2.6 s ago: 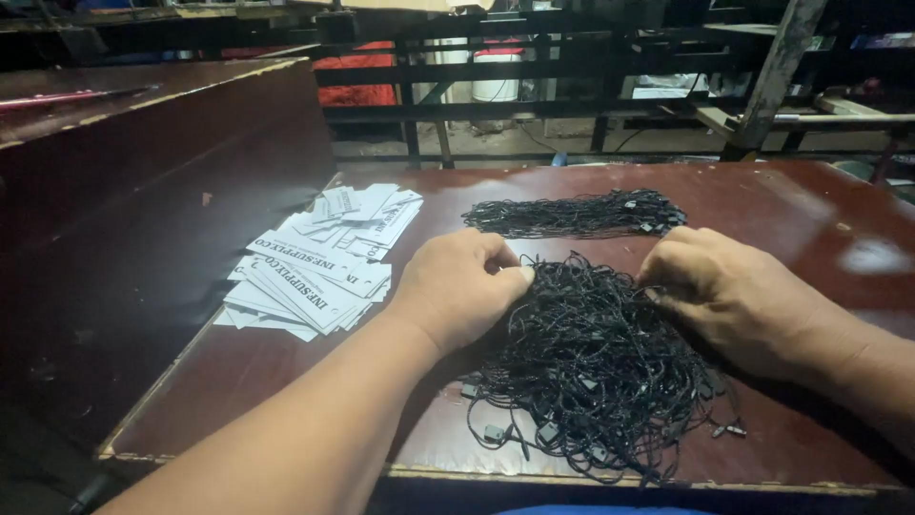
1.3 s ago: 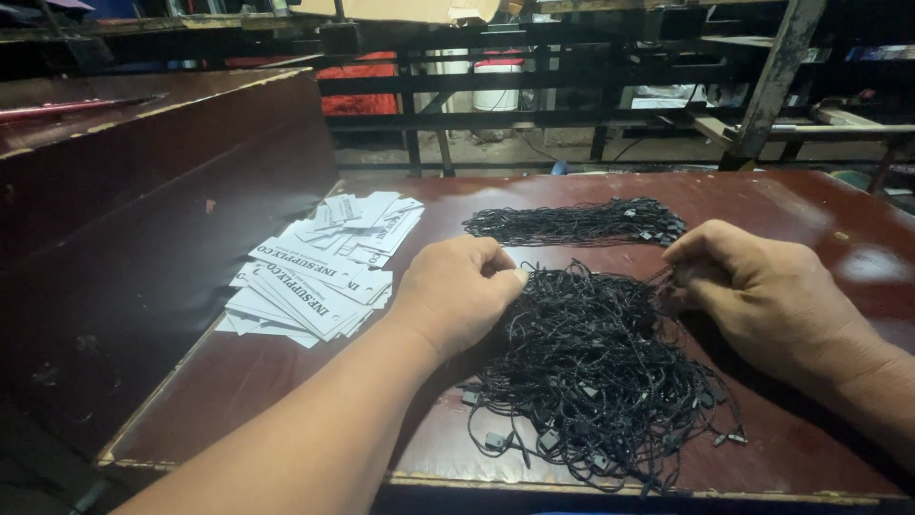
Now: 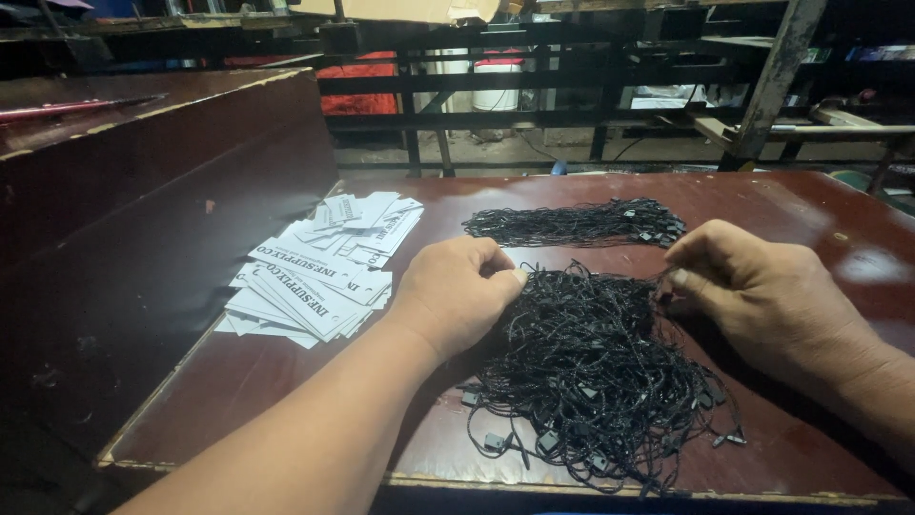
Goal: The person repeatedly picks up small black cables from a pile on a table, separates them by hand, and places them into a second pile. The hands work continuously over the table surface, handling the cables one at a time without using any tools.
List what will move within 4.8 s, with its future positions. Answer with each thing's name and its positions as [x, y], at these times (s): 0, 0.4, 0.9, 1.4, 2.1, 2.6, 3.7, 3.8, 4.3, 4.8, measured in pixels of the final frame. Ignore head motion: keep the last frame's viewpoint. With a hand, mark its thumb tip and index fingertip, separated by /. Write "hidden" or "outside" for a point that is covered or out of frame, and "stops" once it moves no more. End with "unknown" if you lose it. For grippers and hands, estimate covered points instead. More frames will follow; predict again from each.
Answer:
thin black cable: hidden hidden [669, 274] [679, 260] [687, 245] hidden [697, 281] hidden hidden hidden
left hand: [516, 272]/[513, 288] [517, 271]/[513, 285] [517, 272]/[511, 287] [522, 227]/[505, 266] [578, 275]/[572, 271] [578, 278]/[568, 281] [580, 278]/[569, 291] stops
right hand: [671, 282]/[665, 280] [683, 278]/[674, 268] [683, 280]/[675, 257] [710, 250]/[702, 251] [732, 240]/[724, 235] [703, 270]/[677, 268] [710, 246]/[709, 253] [697, 254]/[678, 242] [668, 295]/[670, 303] [674, 276]/[687, 293]

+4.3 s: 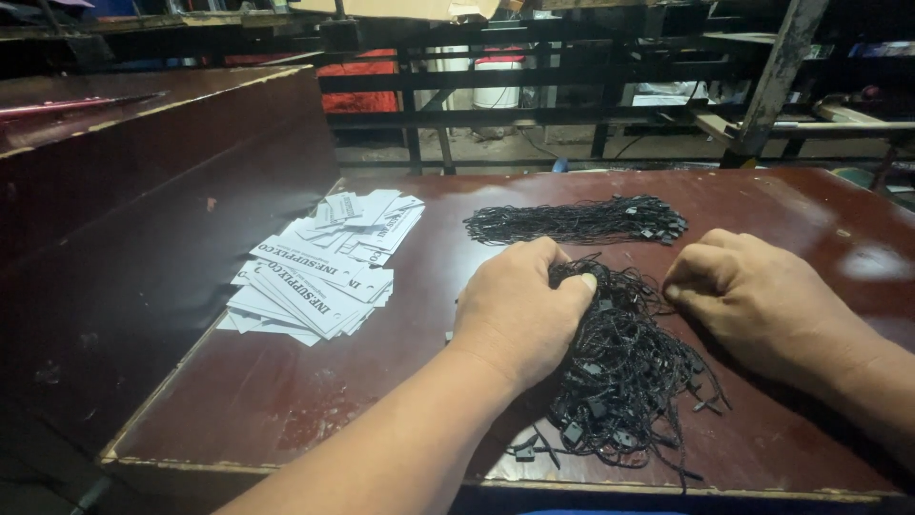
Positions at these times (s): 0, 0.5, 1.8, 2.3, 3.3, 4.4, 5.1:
thin black cable: hidden hidden hidden hidden [668, 273] [674, 273] [642, 256]
left hand: [582, 274]/[571, 284] [582, 276]/[571, 287] [584, 276]/[572, 286] [581, 273]/[570, 280] [581, 274]/[569, 282] [673, 291]/[659, 291] [565, 257]/[559, 280]
right hand: [668, 291]/[671, 299] [675, 273]/[688, 289] [643, 311]/[645, 303] [676, 277]/[651, 275] [688, 276]/[664, 269] [689, 265]/[697, 243] [706, 247]/[694, 247]

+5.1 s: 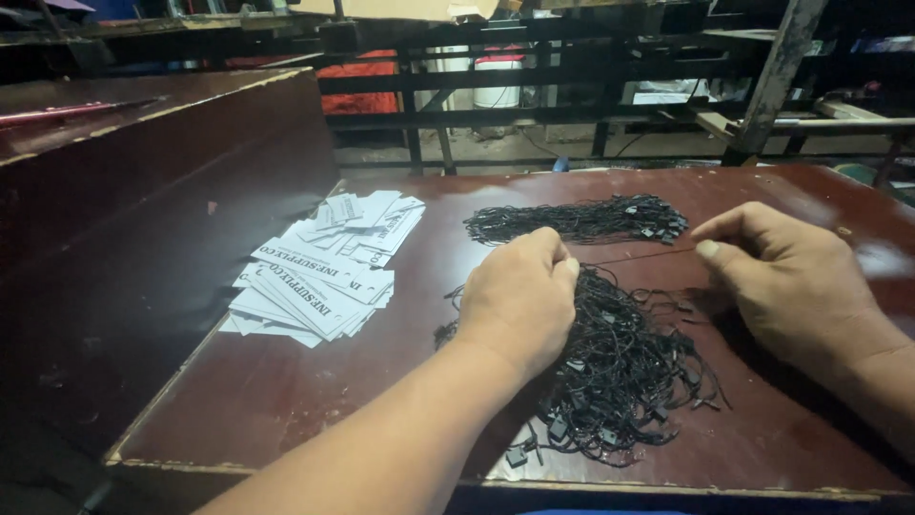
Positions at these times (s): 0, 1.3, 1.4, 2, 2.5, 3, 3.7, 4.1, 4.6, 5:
tangled pile of black cables: [600, 362] [597, 367] [597, 367] [603, 349] [590, 305] [616, 356] stops
thin black cable: [640, 257] [705, 265] [702, 265] [682, 265] [678, 263] [676, 262] [672, 264] [671, 271] [625, 246] [633, 252]
left hand: [564, 259]/[558, 281] [675, 308]/[616, 293] [648, 344]/[604, 278] [649, 303]/[605, 246] [601, 276]/[583, 248] [584, 389]/[566, 246] [523, 226]/[510, 243] [704, 308]/[683, 266] [535, 244]/[544, 262] [557, 262]/[549, 291]
right hand: [705, 248]/[693, 248] [733, 232]/[734, 238] [729, 236]/[728, 243] [714, 241]/[714, 250] [715, 241]/[712, 247] [711, 242]/[708, 250] [703, 248]/[697, 252] [679, 258]/[688, 242] [699, 238]/[702, 252] [704, 251]/[702, 261]

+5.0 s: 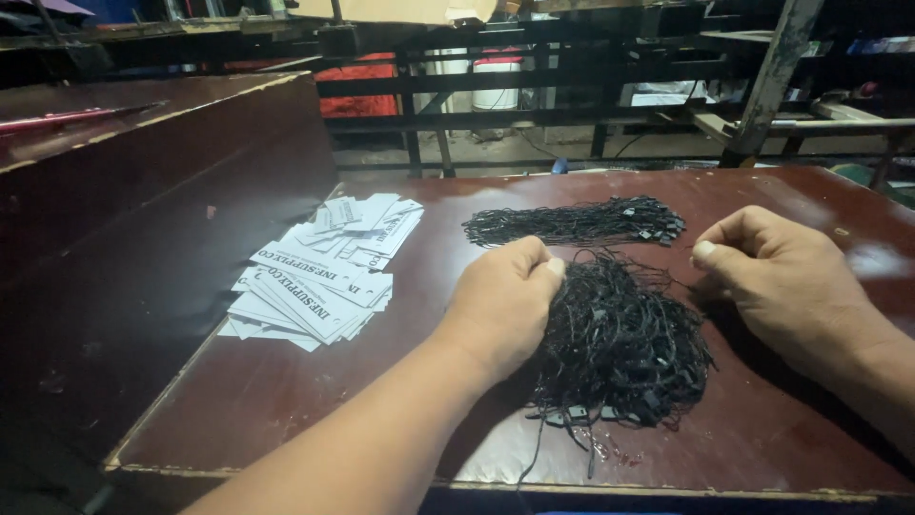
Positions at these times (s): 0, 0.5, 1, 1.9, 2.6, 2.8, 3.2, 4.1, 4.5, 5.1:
thin black cable: [632, 253] [606, 269] [603, 245] [592, 252] [568, 265] [570, 267] [573, 266] [570, 256] stops
left hand: [556, 263]/[548, 292] [571, 274]/[563, 302] [504, 228]/[517, 253] [551, 226]/[559, 247] [453, 244]/[469, 244] [458, 257]/[469, 259] [502, 271]/[480, 279] [515, 270]/[482, 257] stops
right hand: [702, 252]/[701, 262] [643, 297]/[640, 307] [706, 227]/[708, 241] [655, 260]/[638, 268] [667, 247]/[661, 236] [678, 258]/[670, 255] [668, 263]/[657, 263] [642, 254]/[640, 234] [662, 250]/[664, 256] [650, 255]/[644, 250]

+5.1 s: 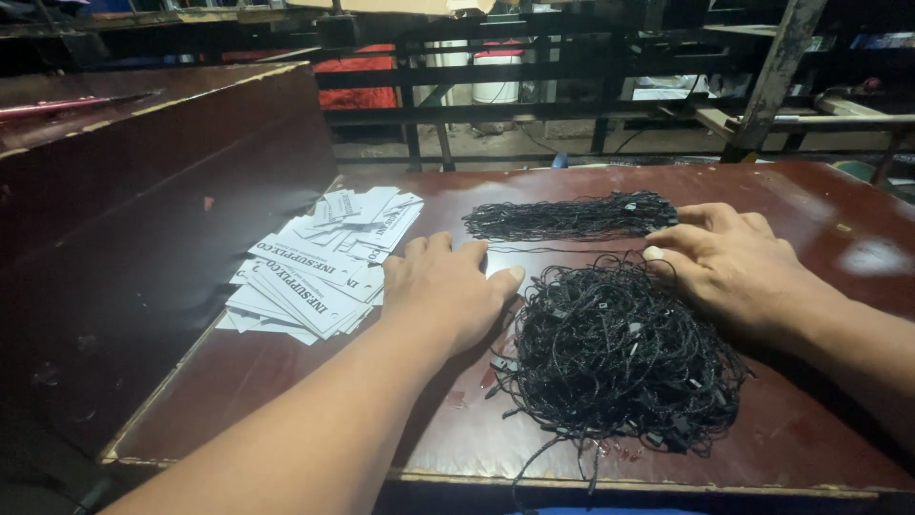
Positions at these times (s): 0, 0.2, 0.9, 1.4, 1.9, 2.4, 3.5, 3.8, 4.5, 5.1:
left hand: [517, 264]/[483, 245] [518, 266]/[481, 247] [514, 256]/[484, 236] [538, 280]/[525, 283] [507, 281]/[506, 289] [501, 267]/[502, 282] stops
right hand: [652, 249]/[645, 244] [654, 249]/[653, 240] [651, 240]/[656, 224] [651, 286]/[653, 293] [658, 276]/[666, 288] [656, 287]/[668, 298] [686, 267]/[671, 254] [685, 252]/[678, 259] [698, 263]/[681, 258] [707, 279]/[672, 250]

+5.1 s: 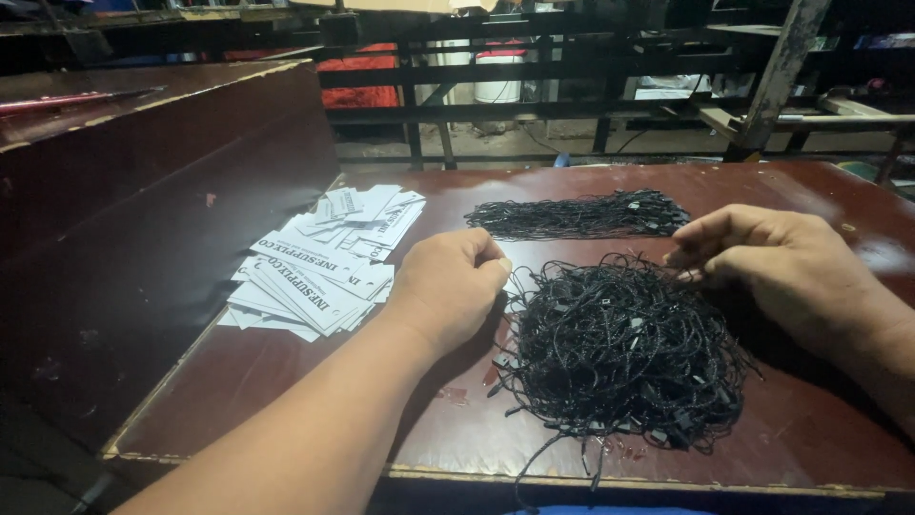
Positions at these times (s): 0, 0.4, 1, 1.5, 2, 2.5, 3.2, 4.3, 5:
thin black cable: [669, 266] [676, 260] [679, 249] [666, 255] [669, 256] [656, 246] [630, 242] [623, 242] [622, 247]
left hand: [497, 263]/[500, 281] [497, 264]/[502, 281] [498, 264]/[500, 281] [513, 240]/[507, 270] [685, 278]/[674, 254] [615, 208]/[616, 235] [585, 244]/[592, 262] [564, 237]/[561, 250] [553, 259]/[554, 270]
right hand: [711, 278]/[675, 248] [696, 259]/[675, 246] [712, 229]/[700, 233] [697, 256]/[702, 253] [672, 253]/[671, 245] [694, 237]/[685, 223] [672, 254]/[672, 253] [683, 244]/[682, 256] [687, 239]/[685, 253]

